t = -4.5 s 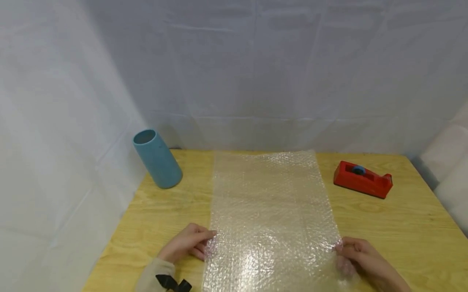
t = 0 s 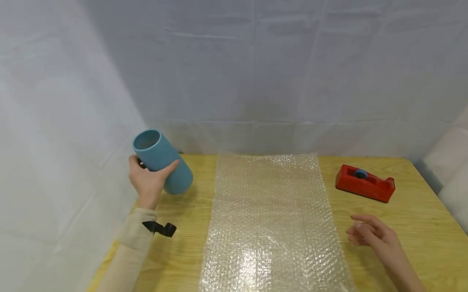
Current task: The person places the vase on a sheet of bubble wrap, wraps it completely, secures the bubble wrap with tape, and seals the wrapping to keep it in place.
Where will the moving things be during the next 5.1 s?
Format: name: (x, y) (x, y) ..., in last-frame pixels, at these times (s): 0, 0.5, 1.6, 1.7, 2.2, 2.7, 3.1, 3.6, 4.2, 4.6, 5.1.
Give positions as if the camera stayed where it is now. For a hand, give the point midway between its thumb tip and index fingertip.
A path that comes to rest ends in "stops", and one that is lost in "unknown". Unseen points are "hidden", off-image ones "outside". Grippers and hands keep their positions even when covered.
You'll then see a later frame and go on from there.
blue cylindrical vase: (164, 161) (187, 168) (260, 230) (266, 232) (277, 248) (273, 255) (272, 256) (274, 256) (279, 258) stops
left hand: (159, 156) (176, 157) (234, 219) (235, 220) (237, 241) (234, 247) (234, 250) (236, 252) (240, 253) (249, 252) (283, 270)
right hand: (342, 217) (308, 223) (286, 229) (291, 224) (299, 232) (292, 241) (291, 241) (293, 241) (299, 245) stops

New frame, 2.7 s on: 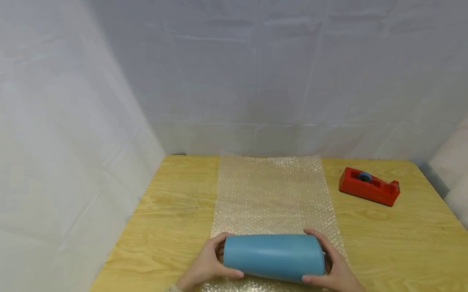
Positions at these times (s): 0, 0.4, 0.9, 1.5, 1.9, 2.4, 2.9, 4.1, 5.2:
left hand: (236, 249) (236, 252) (239, 253) (242, 255) (251, 254) (285, 272) (286, 272) (275, 272) (300, 283)
right hand: (294, 243) (294, 243) (296, 243) (302, 247) (302, 247) (301, 247) (297, 257) (287, 267) (289, 257)

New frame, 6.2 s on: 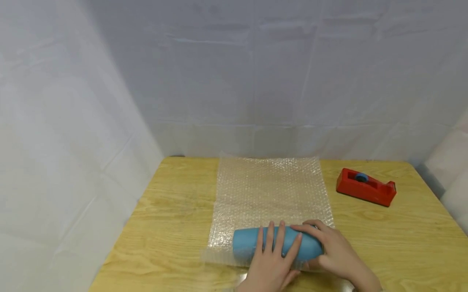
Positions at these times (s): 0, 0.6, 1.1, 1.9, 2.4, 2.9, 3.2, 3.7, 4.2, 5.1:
blue cylindrical vase: (279, 247) (279, 243) (278, 239) (278, 235) (278, 232) (277, 230) (278, 229) (276, 231) (276, 233) (275, 225)
clear bubble wrap sheet: (272, 217) (271, 214) (271, 212) (271, 210) (271, 208) (270, 206) (270, 206) (270, 207) (271, 208) (270, 203)
left hand: (293, 250) (294, 240) (292, 234) (291, 236) (289, 235) (287, 218) (288, 222) (288, 226) (287, 230) (285, 225)
right hand: (288, 241) (293, 240) (292, 252) (296, 233) (295, 228) (293, 224) (291, 226) (290, 227) (291, 231) (290, 227)

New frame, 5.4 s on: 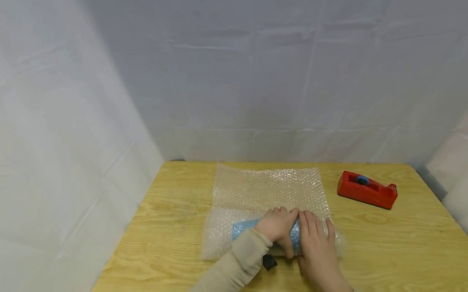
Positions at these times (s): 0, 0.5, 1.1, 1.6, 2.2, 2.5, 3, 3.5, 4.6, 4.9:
blue cylindrical vase: (276, 236) (274, 234) (274, 232) (272, 233) (272, 230) (272, 228) stops
left hand: (285, 234) (284, 228) (285, 214) (283, 214) (285, 216) (284, 220) (286, 217) (284, 224) stops
right hand: (294, 230) (289, 230) (287, 226) (286, 226) (289, 226) (287, 225) (289, 227) (288, 224) stops

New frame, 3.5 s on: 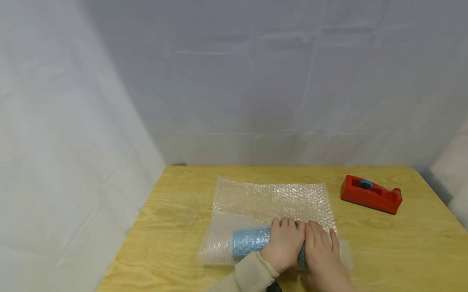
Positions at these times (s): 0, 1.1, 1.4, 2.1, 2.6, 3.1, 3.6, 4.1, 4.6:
blue cylindrical vase: (277, 246) (276, 245) (277, 245) (277, 243) (277, 238) (276, 233) stops
left hand: (289, 244) (289, 244) (289, 244) (290, 243) (290, 237) (291, 230) (279, 231) (244, 217) (222, 205)
right hand: (293, 245) (291, 242) (291, 243) (293, 239) (291, 233) (289, 229) stops

